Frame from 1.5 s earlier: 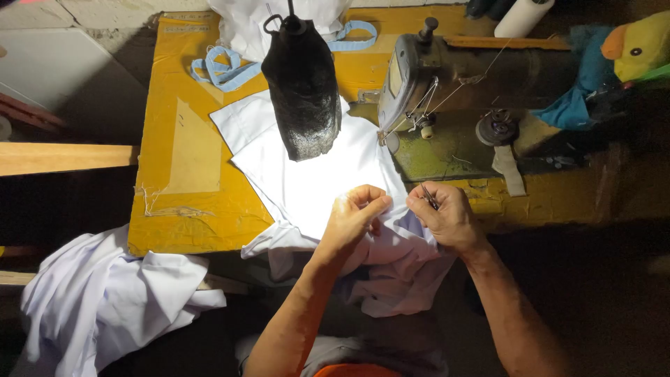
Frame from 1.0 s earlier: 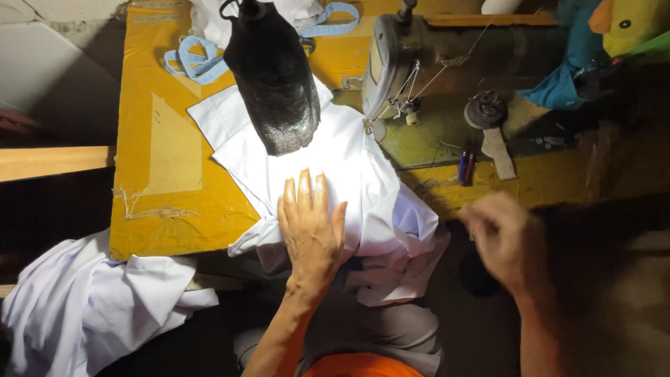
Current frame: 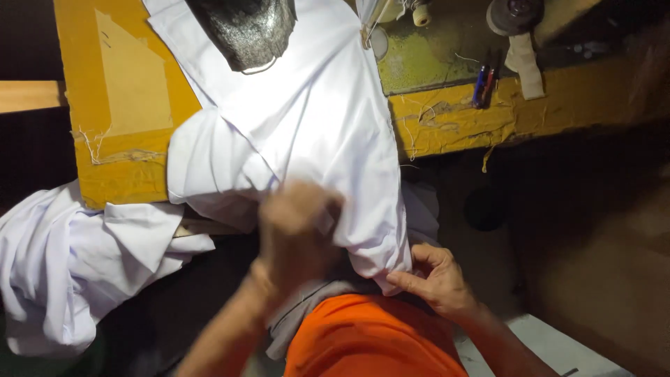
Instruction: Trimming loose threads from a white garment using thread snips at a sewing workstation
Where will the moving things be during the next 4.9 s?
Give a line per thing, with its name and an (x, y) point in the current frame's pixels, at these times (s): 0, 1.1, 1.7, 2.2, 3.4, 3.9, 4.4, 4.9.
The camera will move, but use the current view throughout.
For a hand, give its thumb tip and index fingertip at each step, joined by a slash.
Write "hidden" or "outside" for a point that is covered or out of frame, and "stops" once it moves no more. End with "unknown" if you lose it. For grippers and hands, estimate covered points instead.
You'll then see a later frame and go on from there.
white garment: (309, 136) (293, 145) (298, 139) (302, 130) (297, 102) (290, 106) stops
left hand: (339, 198)/(323, 223) (341, 250)/(345, 255) (399, 270)/(390, 249) (348, 187)/(340, 180) (366, 137)/(374, 127) (357, 138)/(386, 121) (357, 128)/(380, 110) (355, 101)/(377, 81)
right hand: (388, 278)/(393, 276) (390, 218)/(387, 226) (401, 213)/(384, 218) (397, 213)/(401, 223) (377, 226)/(379, 227) (397, 222)/(400, 232) (395, 218)/(395, 222) (397, 198)/(394, 201)

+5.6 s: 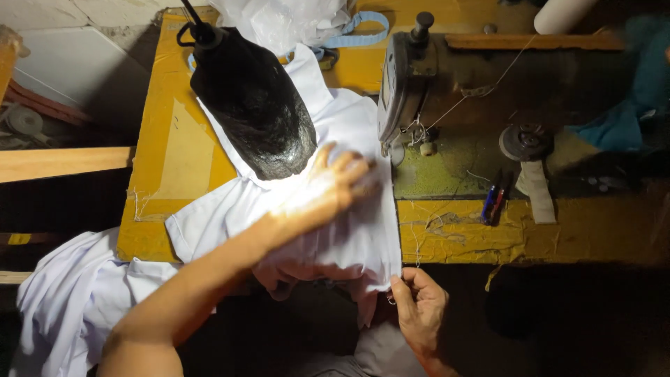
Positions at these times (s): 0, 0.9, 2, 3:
left hand: (344, 189)/(379, 179) (364, 239)/(385, 217) (361, 216)/(384, 199) (359, 204)/(382, 185)
right hand: (395, 278)/(391, 285) (382, 279)/(377, 288) (596, 210)/(637, 167) (601, 206)/(632, 169)

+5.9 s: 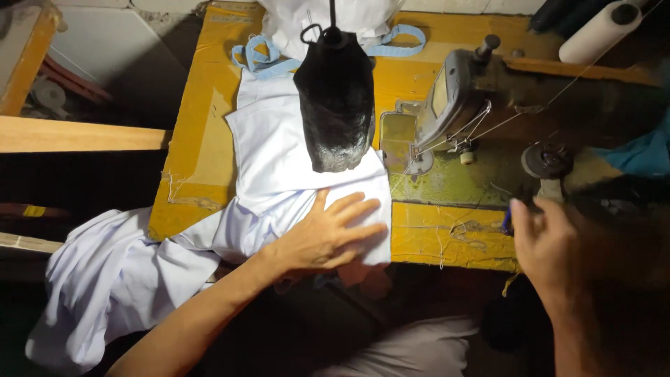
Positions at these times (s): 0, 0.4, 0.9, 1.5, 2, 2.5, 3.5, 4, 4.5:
white garment: (298, 188) (300, 184) (301, 185) (300, 186) (299, 185) (296, 186) (292, 196) (304, 211) (309, 211)
red and blue thread snips: (510, 219) (524, 210) (408, 205) (400, 204) (400, 200) (397, 206) (397, 228) (405, 238) (418, 242)
left hand: (356, 252)/(381, 225) (346, 173)/(362, 156) (381, 172)/(377, 146) (378, 172)/(379, 147) (370, 164)/(370, 157) (357, 170)/(351, 178) (347, 173)/(342, 176) (282, 101)/(288, 99) (294, 88)/(299, 93)
right hand: (522, 208)/(536, 210) (529, 210)/(528, 209) (407, 212)/(407, 198) (402, 209)/(400, 201) (400, 201)/(396, 195) (392, 207)/(391, 196) (368, 239)/(373, 239) (378, 247)/(383, 248) (393, 255)/(400, 258)

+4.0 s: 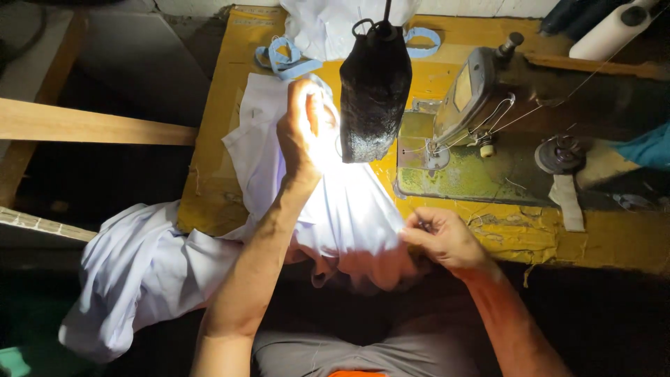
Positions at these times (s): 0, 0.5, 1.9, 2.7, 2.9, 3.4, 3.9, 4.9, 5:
white garment: (330, 199) (335, 198) (351, 184) (354, 182) (355, 182) (352, 181) (351, 181) (341, 183) (345, 182)
red and blue thread snips: (425, 225) (438, 227) hidden hidden hidden (503, 183) stops
left hand: (314, 93)/(318, 91) (323, 81)/(328, 86) (416, 159)/(421, 148) (429, 162)/(437, 161) (422, 163)/(424, 162) (420, 140)/(422, 148) (419, 129)/(419, 137) (412, 139)/(412, 139) (419, 136)/(416, 137)
right hand: (398, 235)/(403, 236) (413, 242)/(420, 244) (457, 165)/(462, 158) (442, 173)/(444, 176) (461, 166)/(459, 168) (451, 214)/(450, 217) (445, 232)/(453, 237) (432, 235)/(447, 230) (436, 233)/(453, 229)

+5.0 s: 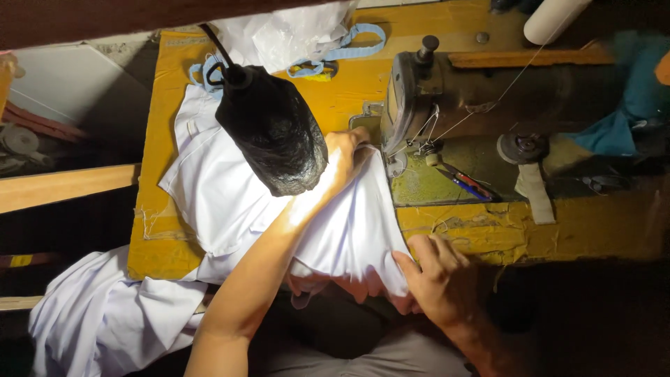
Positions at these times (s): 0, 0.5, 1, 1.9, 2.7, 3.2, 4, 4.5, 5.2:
white garment: (293, 209) (306, 210) (313, 211) (312, 211) (311, 211) (311, 211) (311, 210) (310, 210) (304, 220)
left hand: (369, 147)/(366, 148) (376, 142)/(363, 140) (379, 126)/(370, 123) (382, 122)/(374, 110) (381, 122)/(371, 110) (380, 122)/(372, 109) (380, 122)/(371, 109) (378, 122)/(368, 109) (246, 159)/(245, 140)
right hand: (394, 253)/(410, 249) (393, 249)/(389, 216) (391, 234)/(388, 204) (389, 230)/(385, 200) (388, 229)/(385, 199) (388, 228)/(385, 199) (388, 229)/(384, 200) (390, 229)/(387, 200) (388, 233)/(389, 209)

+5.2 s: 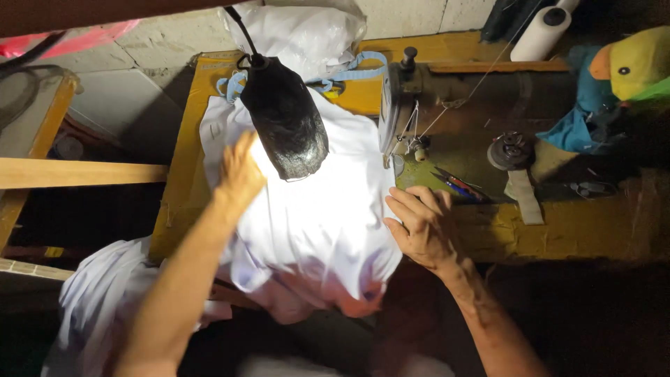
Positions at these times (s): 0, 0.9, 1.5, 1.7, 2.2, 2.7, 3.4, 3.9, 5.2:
white garment: (309, 209) (304, 195) (305, 195) (300, 196) (300, 200) stops
left hand: (262, 157)/(262, 139) (377, 192)/(383, 176) (377, 193)/(386, 177) (374, 192)/(385, 178) (373, 189)/(386, 175) (373, 196)/(386, 180) (373, 196)/(386, 180) (371, 196)/(383, 178) (370, 248)/(373, 242)
right hand: (384, 221)/(385, 199) (383, 219)/(388, 199) (388, 219)/(392, 200) (506, 191)/(516, 181) (582, 193)/(594, 180) (579, 196)/(594, 178) (579, 194)/(588, 180) (451, 213)/(454, 194) (432, 202)/(429, 202)

